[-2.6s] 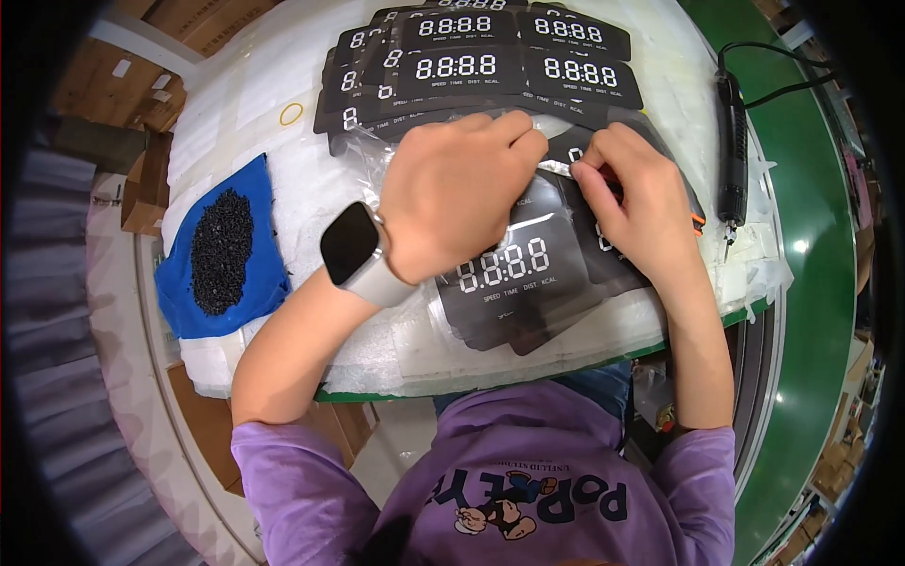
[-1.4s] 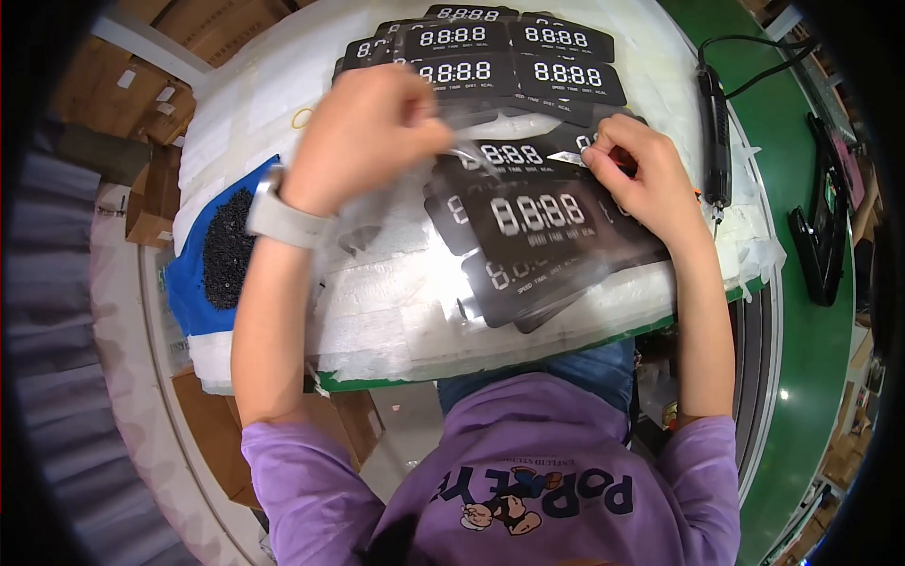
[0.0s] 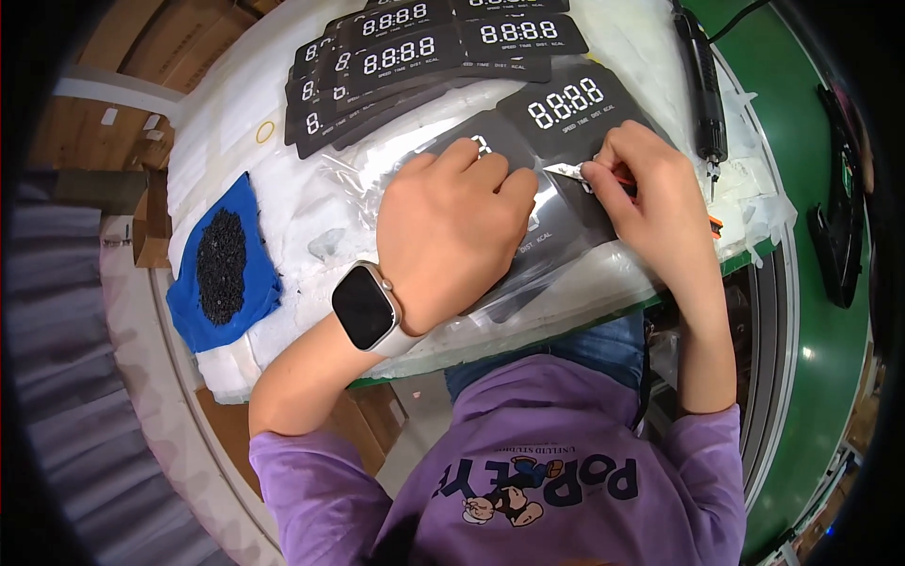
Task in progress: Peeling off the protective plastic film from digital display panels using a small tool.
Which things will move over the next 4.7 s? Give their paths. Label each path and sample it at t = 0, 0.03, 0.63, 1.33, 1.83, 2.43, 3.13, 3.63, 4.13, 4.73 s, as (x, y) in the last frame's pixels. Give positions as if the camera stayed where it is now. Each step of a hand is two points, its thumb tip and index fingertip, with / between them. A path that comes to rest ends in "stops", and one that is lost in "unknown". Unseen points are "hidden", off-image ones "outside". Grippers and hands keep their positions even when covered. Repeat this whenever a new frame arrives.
orange utility knife: (625, 184) (625, 184) (630, 199) (627, 190) (569, 230) (632, 137) (614, 141) (619, 144) (628, 152) (613, 156)
black four-display panel sheet: (543, 167) (543, 167) (542, 165) (542, 157) (460, 193) (469, 185) (448, 191) (451, 188) (447, 187) (431, 208)
bunch of clear plastic film: (361, 181) (361, 180) (367, 176) (352, 253) (254, 156) (478, 125) (376, 140) (374, 137) (373, 133) (437, 113)
left hand: (519, 203)/(505, 202) (518, 204)/(505, 201) (519, 197)/(540, 171) (386, 225)/(369, 224) (240, 125)/(184, 145) (511, 75)/(506, 70) (525, 146)/(522, 123) (526, 144)/(523, 122) (524, 141)/(538, 119) (471, 167)/(472, 159)
right hand: (591, 170)/(611, 174) (592, 168)/(612, 172) (587, 189)/(609, 189) (595, 178)/(624, 178) (523, 227)/(539, 221) (606, 109)/(622, 115) (583, 116)/(599, 116) (579, 118)/(591, 115) (576, 135)/(586, 127) (571, 140)/(557, 123)

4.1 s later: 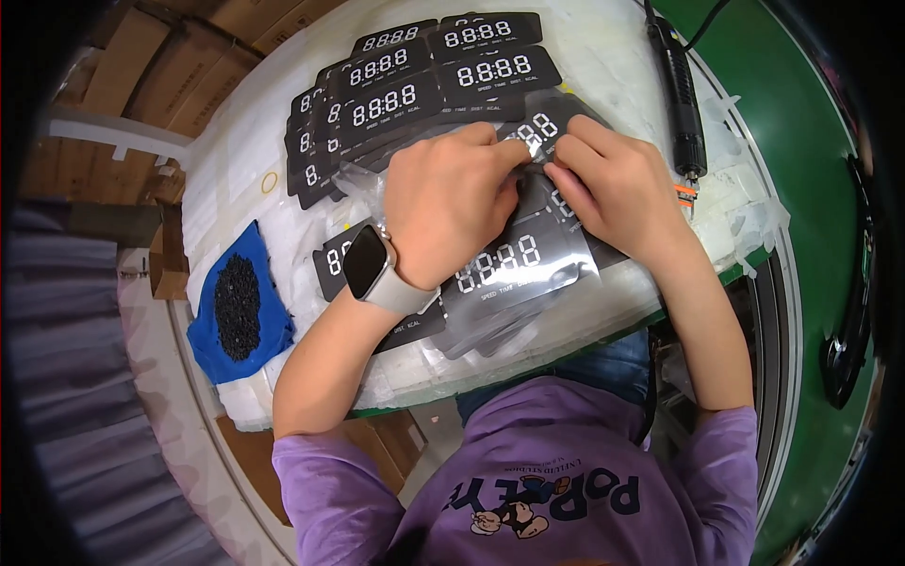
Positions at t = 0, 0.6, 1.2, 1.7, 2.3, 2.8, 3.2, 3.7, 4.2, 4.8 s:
orange utility knife: (608, 180) (595, 184) (645, 204) (626, 244) (623, 251) (627, 255) (630, 256) (628, 254) (623, 252) (620, 253)
black four-display panel sheet: (431, 235) (419, 255) (420, 276) (420, 256) (418, 262) (419, 263) (418, 263) stops
bunch of clear plastic film: (365, 184) (419, 163) (408, 206) (390, 212) (389, 207) (389, 208) (388, 209) (387, 208) (383, 212) (380, 203)
left hand: (506, 179)/(518, 156) (455, 212)/(455, 204) (414, 165)/(407, 144) (511, 228)/(524, 221) (531, 239)/(530, 219) (532, 240)/(544, 215) (534, 241)/(545, 221) (529, 238)/(528, 222) (518, 235)/(517, 222) (521, 231)/(525, 223)
right hand: (555, 168)/(565, 160) (553, 173)/(538, 157) (599, 184)/(599, 162) (594, 220)/(611, 221) (582, 230)/(596, 227) (581, 240)/(595, 240) (589, 252)/(600, 252) (582, 245)/(589, 243) (580, 251)/(582, 243) (569, 240)/(580, 237)

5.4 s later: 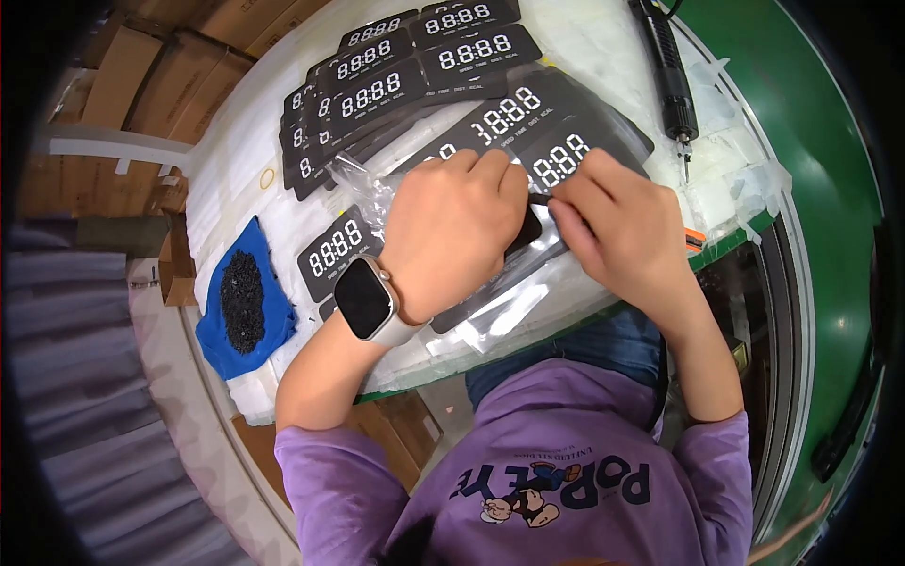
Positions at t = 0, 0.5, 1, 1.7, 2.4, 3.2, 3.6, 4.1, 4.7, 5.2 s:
orange utility knife: (617, 219) (599, 162) (702, 64) (621, 99) (549, 139) (546, 149) (539, 142) (539, 131) (588, 203) (588, 210)
black four-display panel sheet: (413, 241) (425, 227) (500, 81) (415, 51) (398, 64) stops
bunch of clear plastic film: (368, 187) (352, 180) (328, 237) (232, 186) (323, 212) (322, 207) (394, 225) (208, 194) (436, 222) (478, 248)
left hand: (504, 203)/(498, 196) (501, 189)/(498, 184) (312, 182)/(308, 181) (199, 117)/(182, 121) (449, 176)/(435, 171) (442, 163)/(446, 154) (411, 192)/(402, 183) (207, 134)/(207, 161) (443, 226)/(426, 215) (479, 235)/(481, 214)
right hand: (561, 204)/(577, 201) (525, 117)/(566, 158) (622, 24)/(630, 41) outside/(546, 18) (490, 132)/(508, 126) (480, 155)/(498, 145) (489, 128)/(509, 122) (489, 127)/(524, 124) (541, 184)/(559, 183) (532, 202)/(548, 197)

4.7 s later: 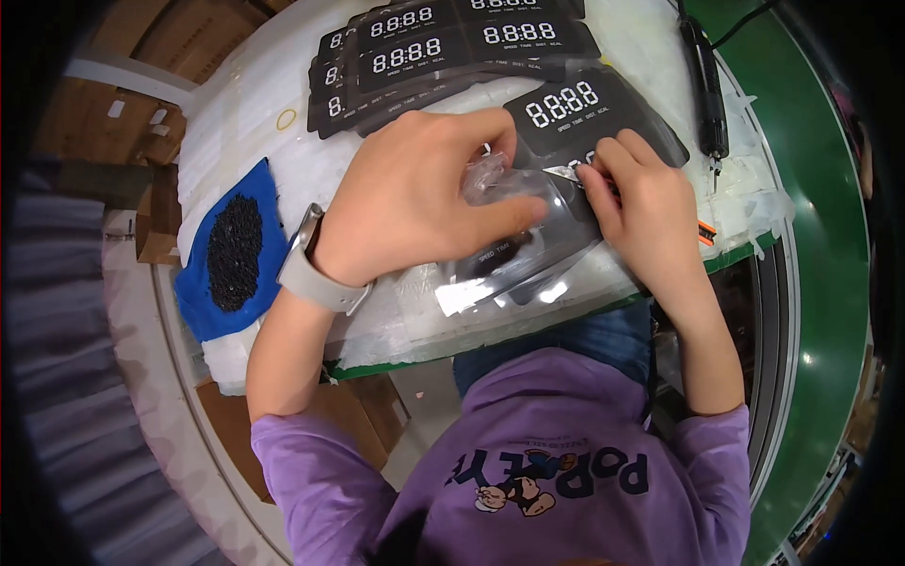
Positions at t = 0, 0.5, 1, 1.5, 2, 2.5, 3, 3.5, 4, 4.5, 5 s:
orange utility knife: (622, 195) (623, 200) (628, 205) (629, 206) (625, 209) (624, 209) (616, 208) (603, 194) (614, 163) stops
black four-display panel sheet: (534, 167) (531, 170) (534, 169) (533, 170) (535, 174) (532, 174) (523, 179) (523, 168) (513, 153) stops
bunch of clear plastic film: (488, 184) (518, 219) (523, 226) (517, 230) (506, 232) (374, 159) (376, 143) (213, 250) (347, 189) (525, 155) (549, 172)
left hand: (495, 188)/(478, 175) (519, 207)/(526, 186) (522, 193)/(538, 179) (512, 196)/(523, 183) (518, 204)/(535, 183) (509, 203)/(519, 190) (497, 208)/(507, 196) (183, 217)/(192, 205) (213, 101)/(240, 90) (522, 152)/(545, 111) (590, 225)/(579, 101)
right hand: (585, 169)/(602, 170) (575, 184)/(593, 181) (572, 195)/(595, 196) (569, 199)/(595, 205) (570, 212)/(591, 213) (566, 208)/(593, 212) (561, 201)/(584, 199) (561, 189)/(586, 188) (591, 154)/(483, 60) (557, 97)/(484, 87) (546, 138)/(508, 134)

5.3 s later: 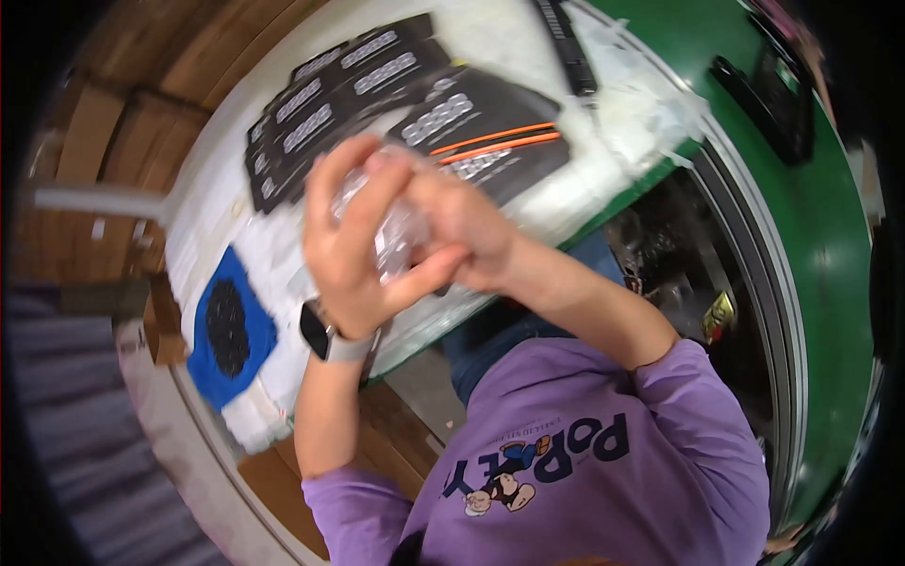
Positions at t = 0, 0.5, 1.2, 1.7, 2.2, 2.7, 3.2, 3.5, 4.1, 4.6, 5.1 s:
orange utility knife: (478, 146) (478, 146) (475, 156) (499, 117) (543, 105) (530, 131) (531, 146) (537, 144) (516, 110) (510, 76) (491, 80)
black four-display panel sheet: (431, 170) (431, 170) (431, 170) (404, 213) (411, 223) (404, 260) (404, 264) (400, 260) (398, 260) (434, 197) (410, 191)
bunch of clear plastic film: (393, 226) (353, 220) (256, 184) (208, 150) (445, 145) (444, 192) (473, 191) (467, 180) (458, 162) (343, 186) (235, 130)
left hand: (468, 245)/(405, 157) (396, 212)/(353, 168) (280, 142)/(270, 162) (244, 127)/(230, 117) (431, 152)/(444, 130) (433, 196)/(426, 185) (439, 203)/(451, 171) (439, 182)/(450, 161) (426, 170)/(426, 157) (349, 192)/(354, 167) (279, 121)/(262, 123)
right hand: (384, 159)/(364, 159) (384, 222)/(350, 148) (477, 165)/(478, 140) (508, 132)/(494, 110) (518, 101)/(536, 105) (502, 132)/(523, 129) (497, 147)/(516, 139) (493, 156)/(508, 147) (482, 127)/(505, 116) (496, 88)/(505, 88) (468, 84)/(477, 70)

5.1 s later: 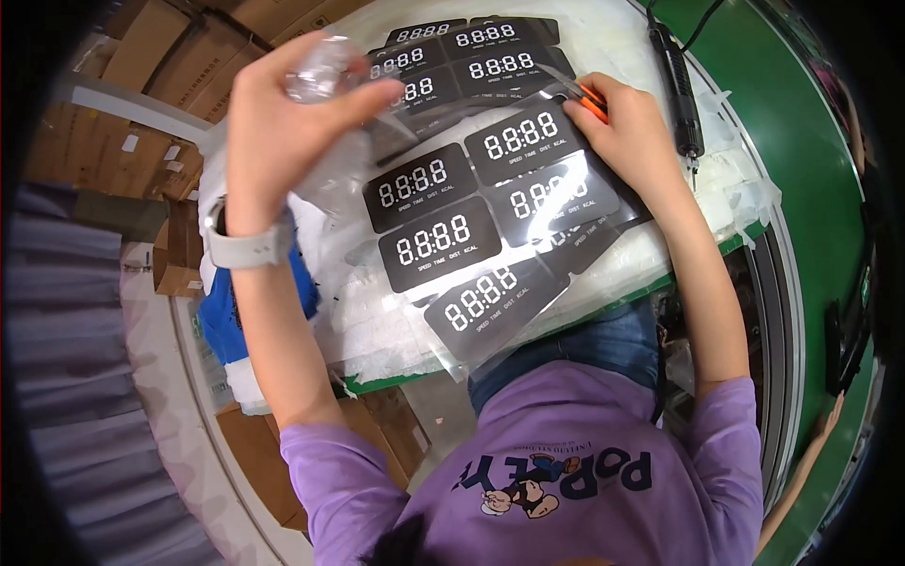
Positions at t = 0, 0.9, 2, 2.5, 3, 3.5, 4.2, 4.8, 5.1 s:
orange utility knife: (594, 106) (656, 201) (659, 222) (653, 204) (667, 198) (647, 210) (650, 221) (663, 170) (654, 151)
black four-display panel sheet: (481, 191) (474, 209) (485, 195) (502, 154) (502, 195) (469, 185) (473, 184) (489, 175) (472, 214)
bunch of clear plastic film: (328, 78) (572, 199) (576, 219) (539, 166) (571, 181) (563, 181) (567, 196) (589, 211) (590, 225)
left hand: (383, 83)/(360, 80) (557, 190)/(565, 174) (545, 200)/(582, 184) (548, 163)/(555, 149) (567, 187)/(574, 160) (557, 192)/(572, 160) (556, 194)/(575, 170) (551, 198)/(585, 172) (549, 205)/(575, 181)
right hand: (568, 103)/(577, 91) (634, 184)/(647, 183) (624, 205)/(638, 204) (598, 185)/(614, 184) (646, 185)/(646, 170) (626, 194)/(640, 195) (619, 205)/(634, 202) (626, 164)/(634, 160) (609, 148)/(607, 158)

